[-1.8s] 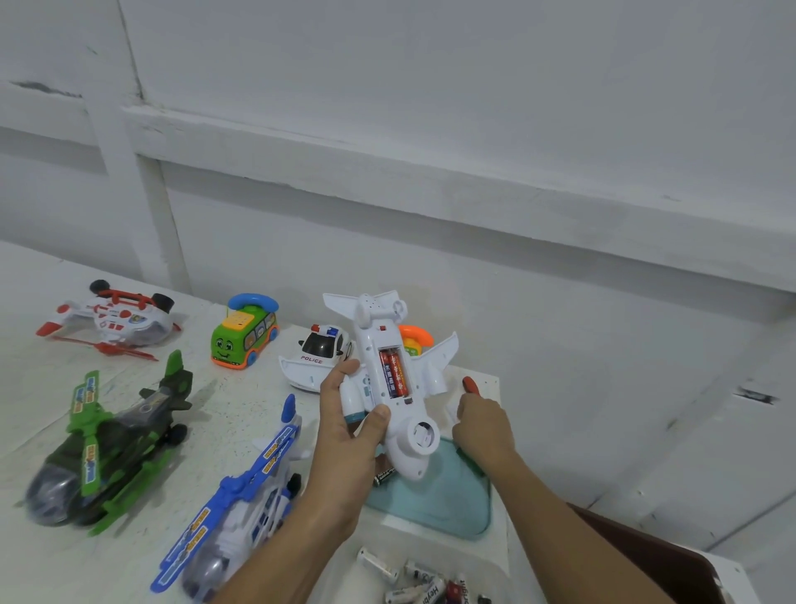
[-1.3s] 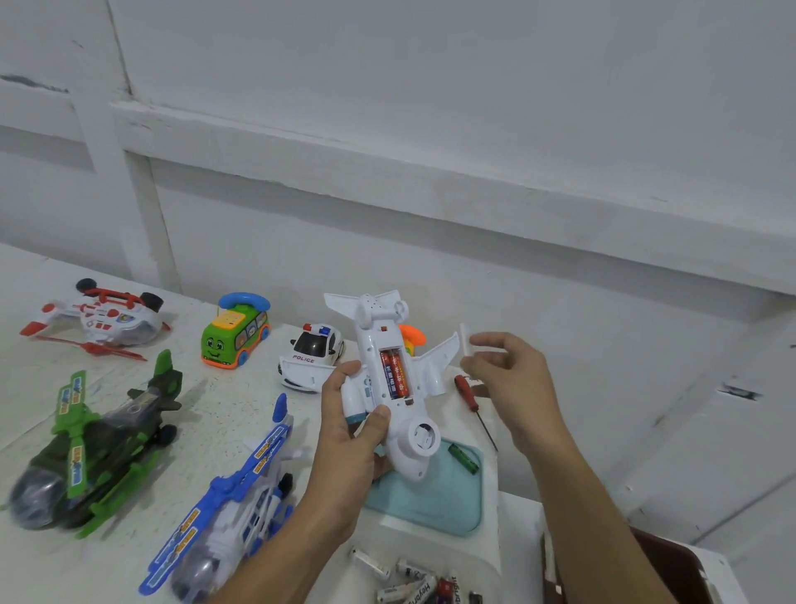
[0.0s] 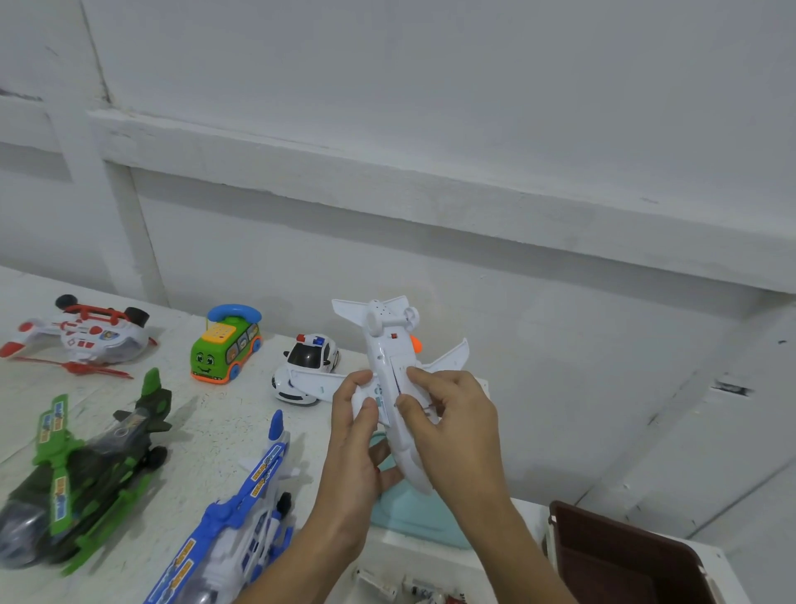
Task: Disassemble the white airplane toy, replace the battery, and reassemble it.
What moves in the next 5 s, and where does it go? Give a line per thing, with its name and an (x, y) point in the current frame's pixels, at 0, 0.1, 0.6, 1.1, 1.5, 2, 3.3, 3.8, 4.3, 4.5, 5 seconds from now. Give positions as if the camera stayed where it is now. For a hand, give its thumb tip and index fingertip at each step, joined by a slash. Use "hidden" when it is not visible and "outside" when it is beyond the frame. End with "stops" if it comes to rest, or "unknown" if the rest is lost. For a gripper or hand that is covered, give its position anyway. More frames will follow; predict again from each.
white toy airplane: (396, 389) (395, 389) (414, 392) (421, 389) (419, 386) (419, 389) (411, 400) (413, 407) (416, 411) stops
white battery cover: (409, 381) (409, 381) (421, 387) (429, 382) (428, 378) (424, 381) (416, 392) (418, 400) (422, 405) stops
red-handled screwdriver: hidden hidden hidden hidden hidden hidden (528, 312) (480, 358) (472, 370) (461, 387) (453, 393)
left hand: (374, 395)/(384, 369) (374, 394)/(384, 370) (409, 405)/(396, 379) (418, 400)/(401, 380) (413, 395)/(399, 375) (414, 398)/(402, 381) (407, 405)/(392, 390) (413, 410)/(395, 394) (418, 416)/(400, 397) stops
right hand: (407, 390)/(411, 357) (404, 391)/(408, 358) (435, 395)/(419, 369) (438, 396)/(431, 379) (432, 404)/(428, 399) (432, 412)/(425, 407) (517, 312)/(540, 293) (451, 365)/(505, 295) (446, 379)/(489, 299) (474, 352)/(474, 313) (463, 329)/(467, 328)

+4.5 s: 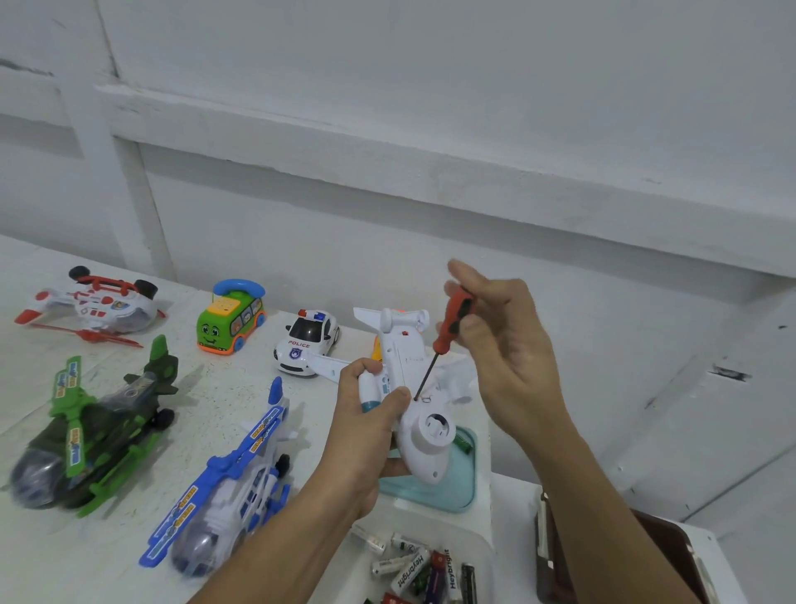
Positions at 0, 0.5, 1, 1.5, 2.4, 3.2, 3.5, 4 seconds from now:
white toy airplane: (407, 382) (407, 381) (404, 374) (411, 371) (412, 372) (414, 367) (395, 359) (387, 359)
white battery cover: (412, 374) (411, 372) (408, 365) (414, 362) (416, 364) (416, 357) (396, 351) (387, 353)
red-handled screwdriver: (442, 345) (432, 343) (438, 338) (439, 337) (437, 341) (469, 328) (514, 345) (454, 408)
left hand: (407, 388)/(393, 368) (407, 384)/(392, 364) (405, 379)/(391, 360) (408, 375)/(396, 355) (410, 375)/(398, 357) (408, 372)/(397, 354) (390, 365)/(377, 347) (379, 367)/(366, 349)
right hand: (460, 317)/(459, 278) (447, 292)/(449, 290) (450, 285)/(450, 283) (448, 290)/(456, 280) (450, 309)/(463, 293) (500, 287)/(522, 280) (547, 343)/(549, 344) (475, 419)/(474, 414)

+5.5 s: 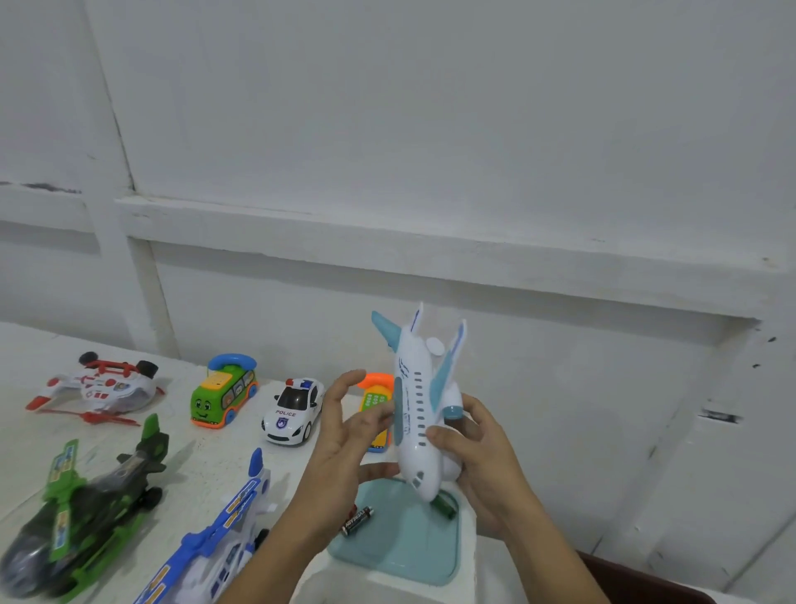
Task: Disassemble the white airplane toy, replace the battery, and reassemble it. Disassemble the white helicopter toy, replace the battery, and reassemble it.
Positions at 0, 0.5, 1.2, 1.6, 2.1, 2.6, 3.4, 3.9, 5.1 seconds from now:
white toy airplane: (420, 405) (434, 379) (270, 339) (93, 367) outside (8, 483) (29, 457) stops
white and red toy helicopter: (114, 391) (114, 391) (114, 391) (114, 391) (114, 391) (114, 391) (114, 391) (119, 390) (250, 292)
left hand: (388, 404)/(375, 370) (423, 390)/(388, 355) (210, 343)/(187, 300) outside outside outside outside (74, 376)/(69, 360) (214, 285)/(221, 241)
right hand: (423, 437)/(433, 400) (447, 418)/(441, 377) (242, 348)/(257, 324) (40, 374)/(76, 356) outside outside/(14, 483) outside/(29, 402) (107, 382)/(143, 353) (243, 277)/(250, 263)

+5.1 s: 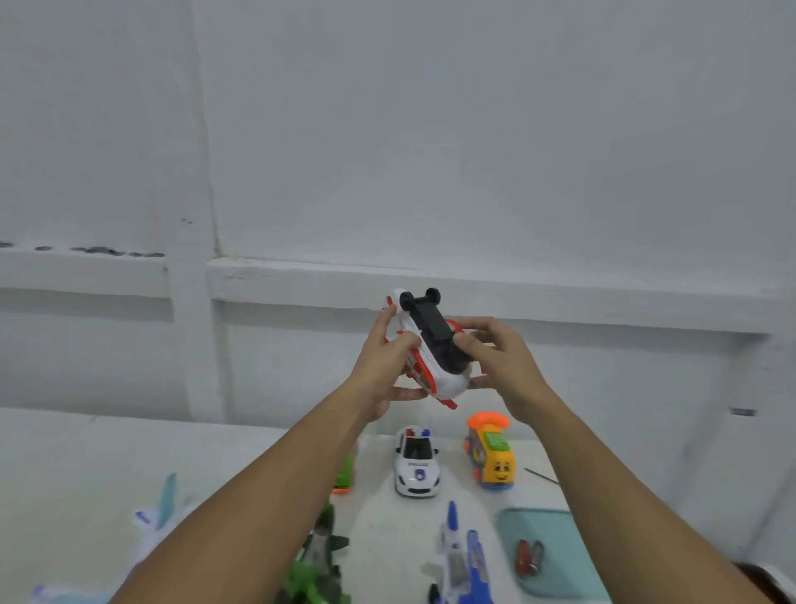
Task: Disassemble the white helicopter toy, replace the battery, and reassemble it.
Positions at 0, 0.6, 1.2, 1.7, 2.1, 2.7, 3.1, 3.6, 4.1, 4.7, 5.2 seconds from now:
red-handled screwdriver: (547, 479) (547, 479) (547, 479) (575, 484) (620, 389) (615, 373) (611, 372) (611, 364) (594, 362) (594, 348) (598, 354)
white and red toy helicopter: (433, 349) (601, 402) (573, 431) (575, 453) (592, 461) (607, 472) (607, 472) (607, 465) (597, 456) (602, 442) (611, 452)
left hand: (417, 346)/(399, 303) (595, 391)/(580, 355) (567, 424)/(547, 393) (566, 444)/(545, 414) (578, 451)/(563, 416) (588, 458)/(581, 420) (584, 457)/(577, 417) (578, 443)/(575, 406) (567, 436)/(567, 399) (591, 426)/(572, 392) (597, 437)/(587, 403)
right hand: (455, 337)/(452, 323) (618, 397)/(605, 378) (595, 460)/(588, 453) (606, 492)/(614, 490) (663, 376)/(657, 363) (641, 373)/(674, 327) (636, 379)/(684, 341) (646, 369)/(686, 337) (637, 357)/(649, 315) (620, 352)/(645, 311) (628, 364)/(653, 319)

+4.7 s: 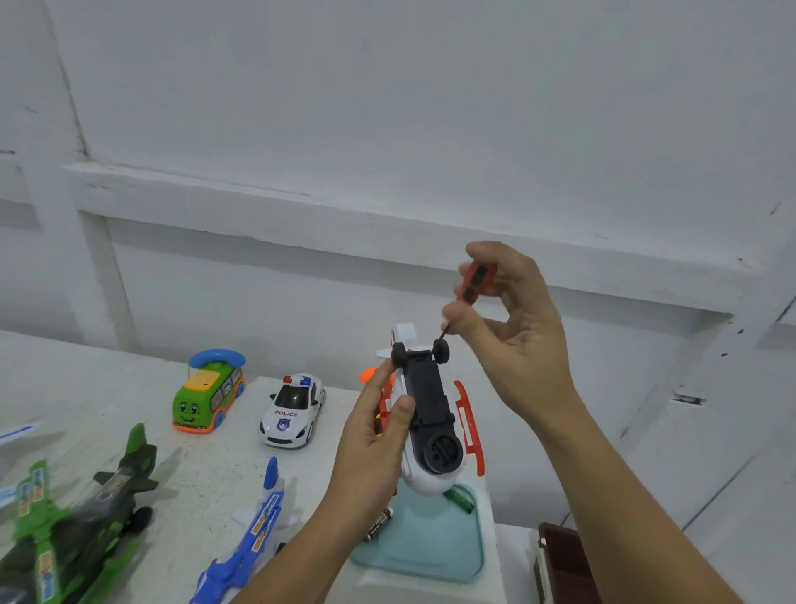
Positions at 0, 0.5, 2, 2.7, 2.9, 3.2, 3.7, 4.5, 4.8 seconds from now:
red-handled screwdriver: (461, 303) (472, 314) (536, 333) (507, 367) (502, 356) (499, 341) (503, 407) (450, 476) (455, 494)
white and red toy helicopter: (429, 415) (438, 429) (454, 467) (453, 466) (453, 467) (449, 483) (415, 485) (377, 560) (378, 584)
green battery: hidden hidden hidden hidden hidden hidden (403, 460) (370, 527) (377, 549)
purple and red battery: hidden hidden hidden hidden hidden hidden (417, 459) (388, 528) (395, 551)
left hand: (411, 394)/(406, 352) (418, 408)/(416, 366) (430, 443)/(423, 401) (424, 444)/(421, 401) (426, 450)/(416, 396) (419, 455)/(417, 415) (393, 462)/(385, 421) (353, 532)/(353, 475) (363, 546)/(355, 494)
right hand: (450, 305)/(467, 249) (450, 320)/(473, 260) (517, 330)/(582, 260) (478, 367)/(522, 311) (477, 358)/(511, 286) (477, 354)/(501, 259) (473, 428)/(502, 307) (425, 460)/(490, 402) (437, 472)/(492, 416)

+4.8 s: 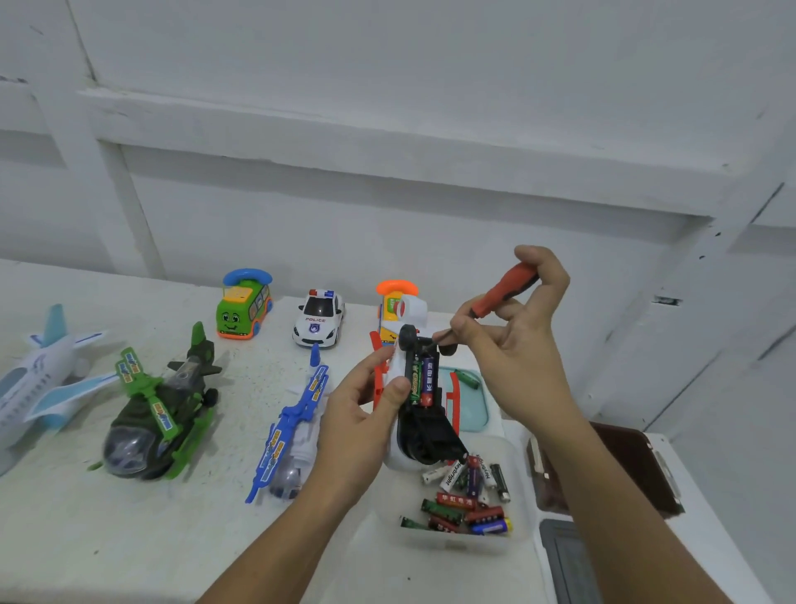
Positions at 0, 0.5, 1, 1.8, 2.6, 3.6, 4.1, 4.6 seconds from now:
red-handled screwdriver: (478, 311) (514, 356) (547, 400) (482, 452) (538, 363) (522, 330) (545, 366) (491, 377)
white and red toy helicopter: (417, 401) (420, 411) (429, 425) (412, 414) (422, 415) (427, 405) (429, 418) (424, 414)
green battery: (414, 380) (443, 423) hidden hidden hidden hidden hidden hidden
purple and red battery: (428, 380) (438, 393) (445, 413) (419, 394) (427, 398) (446, 395) (500, 515) (500, 515)
left hand: (404, 377)/(394, 345) (414, 393)/(404, 358) (427, 406)/(416, 368) (394, 391)/(381, 366) (408, 393)/(394, 366) (415, 388)/(402, 356) (419, 399)/(412, 367) (407, 387)/(403, 365)
right hand: (460, 315)/(504, 254) (491, 369)/(522, 289) (523, 400)/(569, 333) (480, 457)/(491, 448) (524, 351)/(568, 319) (508, 322)/(542, 285) (532, 353)/(563, 316) (470, 375)/(503, 354)

